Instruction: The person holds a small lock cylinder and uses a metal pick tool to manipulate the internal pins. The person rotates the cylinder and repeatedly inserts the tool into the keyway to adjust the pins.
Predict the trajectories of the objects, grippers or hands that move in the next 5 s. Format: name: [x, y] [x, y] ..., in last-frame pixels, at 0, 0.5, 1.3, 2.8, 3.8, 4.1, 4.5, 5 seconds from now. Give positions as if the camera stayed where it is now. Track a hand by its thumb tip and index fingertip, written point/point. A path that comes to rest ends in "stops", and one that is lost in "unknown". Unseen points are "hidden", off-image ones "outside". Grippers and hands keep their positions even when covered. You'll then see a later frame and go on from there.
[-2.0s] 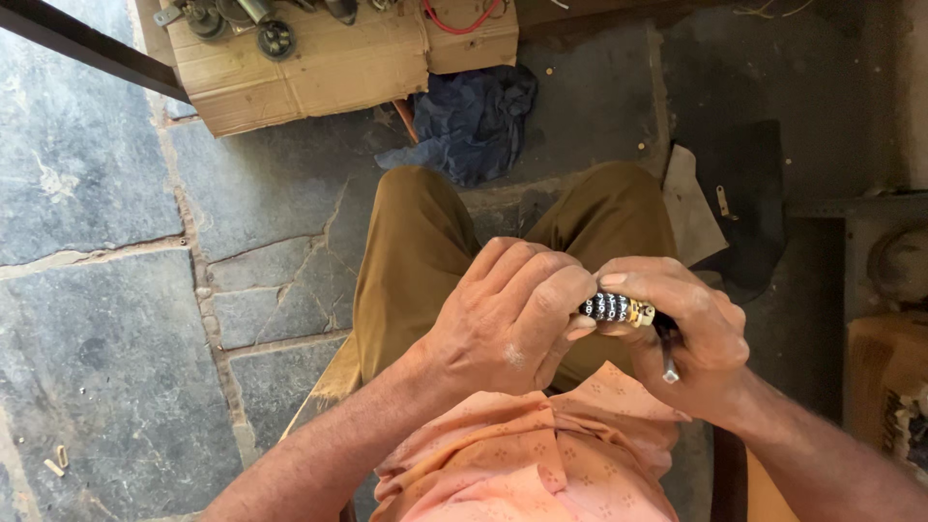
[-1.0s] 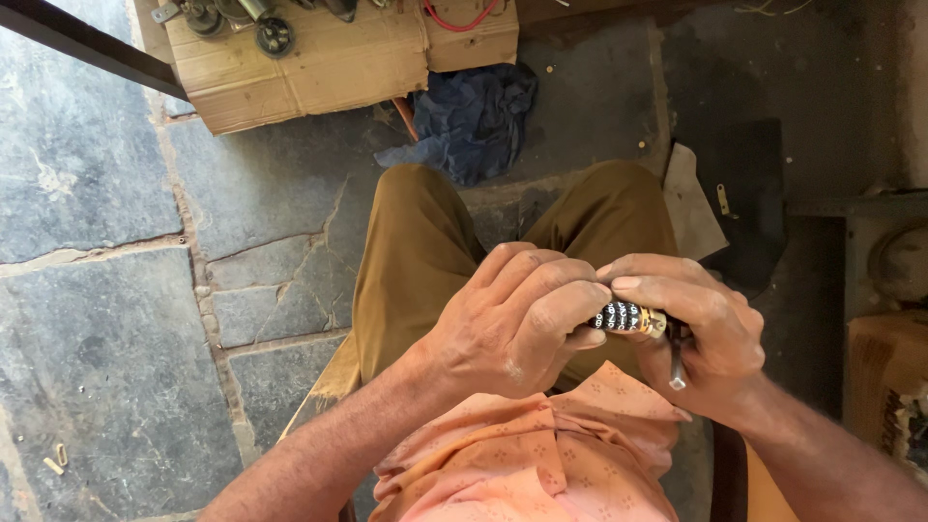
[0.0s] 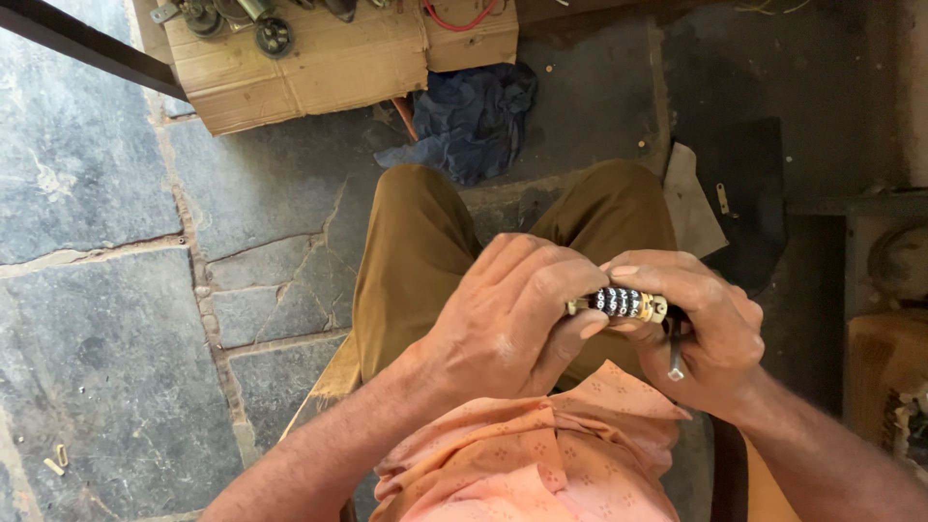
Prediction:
numbered dial cylinder in brass frame: [619, 303] [626, 311] [629, 303] [620, 293] [631, 288] [627, 287] [619, 283] [626, 279]
flat-tipped metal pick tool: [674, 345] [688, 350] [691, 343] [692, 367] [688, 356] [698, 345] [689, 347] [679, 337]
left hand: [606, 320]/[593, 274] [612, 324]/[601, 276] [603, 323]/[612, 268] [583, 311]/[607, 263] [602, 300]/[603, 258] [596, 295]/[591, 261] [604, 305]/[600, 244] [602, 304]/[606, 252]
right hand: [609, 320]/[625, 271] [602, 326]/[637, 266] [605, 317]/[640, 275] [614, 302]/[624, 277] [609, 297]/[643, 257] [611, 299]/[646, 251] [611, 303]/[634, 263] [616, 285]/[637, 255]

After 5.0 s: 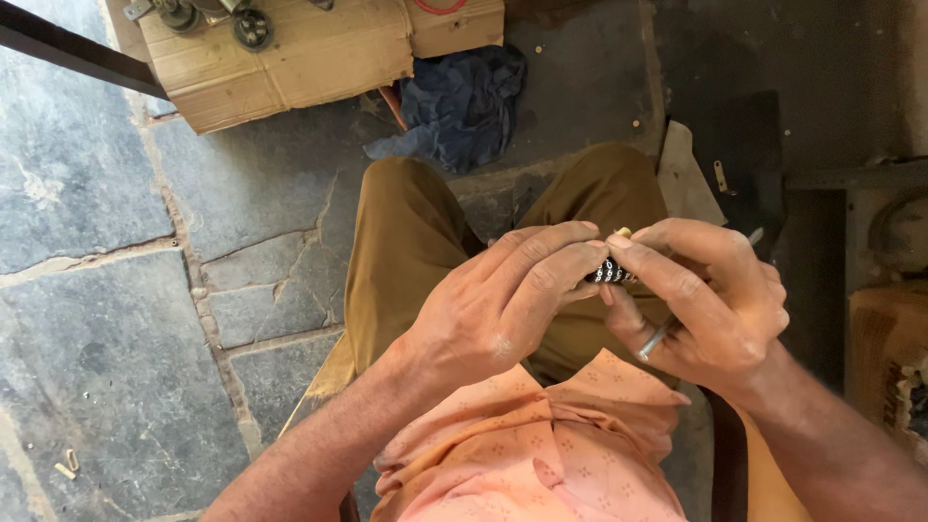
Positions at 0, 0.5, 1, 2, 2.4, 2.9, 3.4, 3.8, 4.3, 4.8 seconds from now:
numbered dial cylinder in brass frame: [613, 268] [608, 273] [599, 269] [595, 279] [599, 356] [600, 487] [585, 479] [567, 330] [570, 278] [584, 289]
flat-tipped metal pick tool: [670, 325] [682, 337] [667, 336] [694, 309] [688, 393] [708, 497] [652, 429] [602, 368] [627, 336] [642, 337]
left hand: [590, 294]/[590, 241] [576, 298]/[592, 244] [590, 293]/[588, 243] [591, 284]/[587, 253] [600, 370]/[594, 338] [601, 493]/[591, 477] [587, 482]/[580, 466] [562, 342]/[560, 317] [550, 293]/[553, 262] [567, 298]/[575, 262]
right hand: [605, 274]/[624, 243] [598, 283]/[617, 251] [596, 283]/[615, 247] [587, 292]/[608, 262] [602, 362]/[613, 342] [611, 479]/[615, 467] [599, 491]/[606, 471] [573, 340]/[573, 310] [574, 290]/[582, 256] [577, 291]/[598, 271]

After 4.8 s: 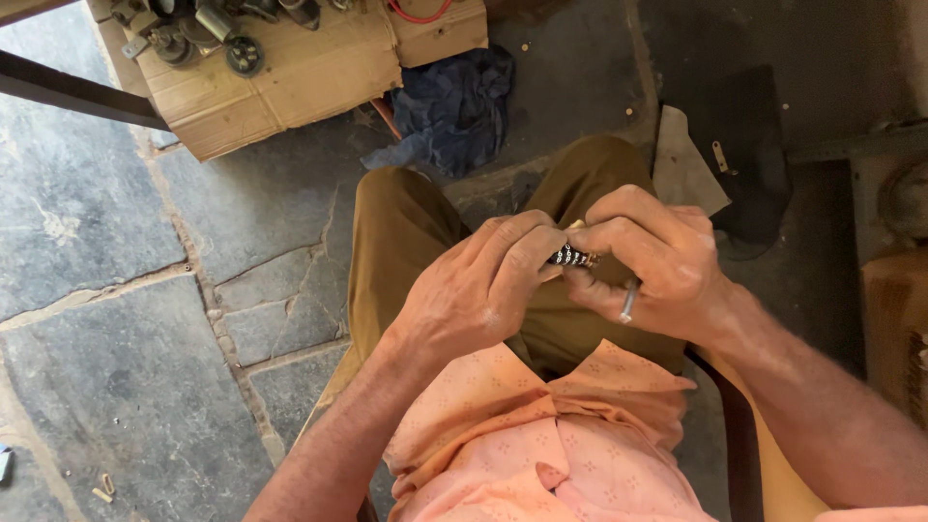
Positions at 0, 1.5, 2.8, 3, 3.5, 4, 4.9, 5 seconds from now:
numbered dial cylinder in brass frame: [568, 254] [564, 238] [556, 239] [558, 238] [563, 241] [561, 246] [556, 234] [555, 235]
flat-tipped metal pick tool: [631, 297] [637, 293] [648, 275] [649, 278] [638, 295] [636, 301] stops
left hand: [553, 265]/[553, 225] [547, 245]/[540, 214] [551, 257]/[542, 220] [548, 252]/[542, 217] [540, 252]/[548, 216] [547, 260]/[550, 219] [539, 243]/[534, 208] [542, 244]/[536, 208]
right hand: [564, 259]/[580, 234] [571, 245]/[581, 211] [569, 245]/[576, 232] [572, 241]/[574, 225] [568, 252]/[569, 215] [566, 254]/[574, 230] [572, 243]/[569, 205] [575, 241]/[567, 207]

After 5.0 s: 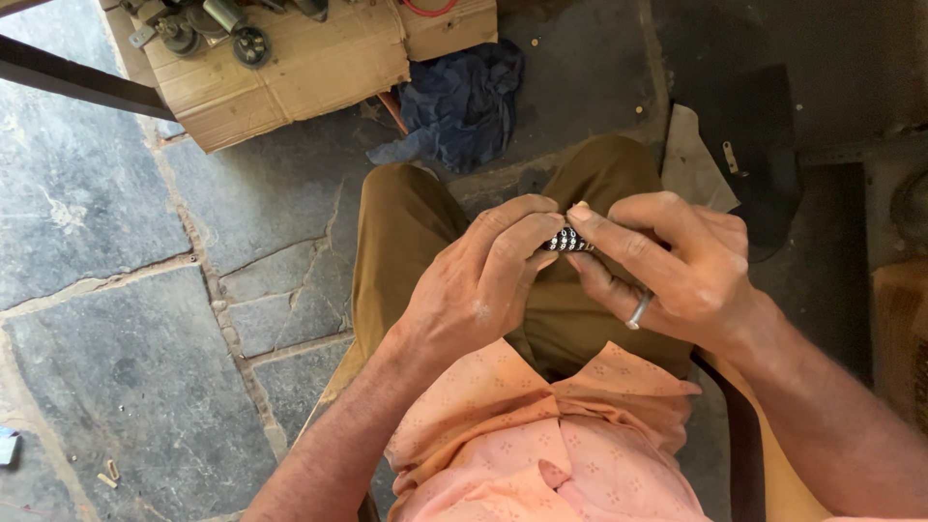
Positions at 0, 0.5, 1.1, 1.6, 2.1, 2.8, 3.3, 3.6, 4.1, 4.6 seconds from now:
flat-tipped metal pick tool: [641, 307] [670, 260] [643, 315] [656, 283] [618, 297] [637, 308] [638, 290] [631, 301] [635, 309] [639, 289]
left hand: [552, 248]/[548, 213] [557, 256]/[545, 216] [558, 266]/[557, 227] [555, 258]/[548, 220] [548, 249]/[548, 216] [556, 257]/[551, 225] [558, 250]/[551, 214] [553, 248]/[550, 215] [558, 259]/[554, 224] [552, 250]/[547, 214]
right hand: [585, 245]/[579, 211] [580, 248]/[573, 212] [580, 259]/[587, 242] [573, 252]/[590, 251] [576, 250]/[565, 204] [577, 254]/[590, 240] [577, 244]/[583, 199] [586, 251]/[578, 217] [576, 254]/[591, 241] [572, 238]/[585, 201]

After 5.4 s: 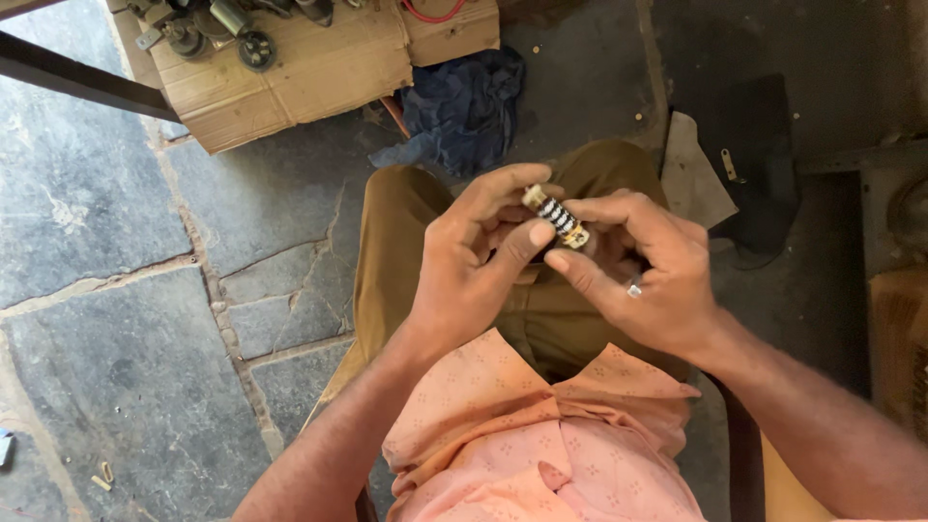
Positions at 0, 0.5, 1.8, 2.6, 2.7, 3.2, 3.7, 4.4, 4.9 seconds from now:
numbered dial cylinder in brass frame: [555, 218] [523, 228] [494, 211] [533, 251] [536, 253] [535, 253] [536, 237] [514, 234] [520, 236]
flat-tipped metal pick tool: [635, 287] [610, 329] [672, 208] [618, 268] [624, 277] [626, 283] [613, 298] [630, 303] [611, 318]
left hand: [545, 227]/[540, 170] [484, 192]/[565, 201] [528, 218]/[527, 188] [514, 250]/[524, 162] [521, 245]/[533, 168] [526, 249]/[513, 152] [502, 209]/[551, 188] [481, 198]/[526, 194] [490, 207]/[536, 205]
right hand: [558, 255]/[577, 207] [540, 298]/[537, 244] [776, 163]/[649, 216] [562, 259]/[574, 225] [562, 260]/[576, 233] [569, 257]/[583, 242] [567, 262]/[580, 259] [551, 261]/[560, 243] [545, 269]/[550, 261]

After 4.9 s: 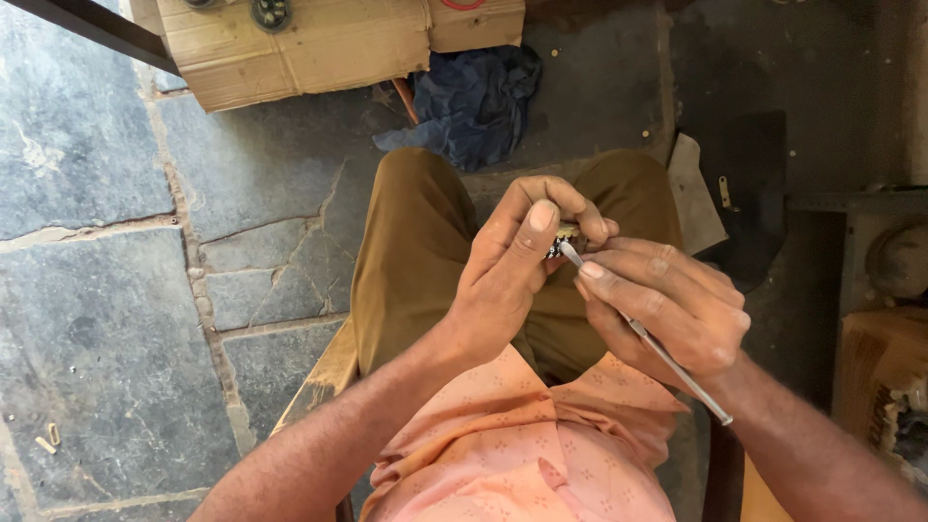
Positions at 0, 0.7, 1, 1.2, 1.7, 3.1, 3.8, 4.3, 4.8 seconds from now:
left hand: [536, 207]/[579, 211] [533, 210]/[578, 216] [530, 209]/[575, 215] [531, 207]/[576, 215] [531, 209]/[578, 216] [528, 208]/[574, 219] [527, 204]/[579, 209] [527, 201]/[558, 219] [533, 211]/[558, 226]
right hand: [578, 277]/[589, 269] [583, 276]/[594, 274] [579, 274]/[593, 273] [579, 277]/[591, 278] [582, 282]/[591, 280] [575, 285]/[584, 279] [582, 273]/[596, 249] [579, 281]/[594, 264] [579, 280]/[593, 265]

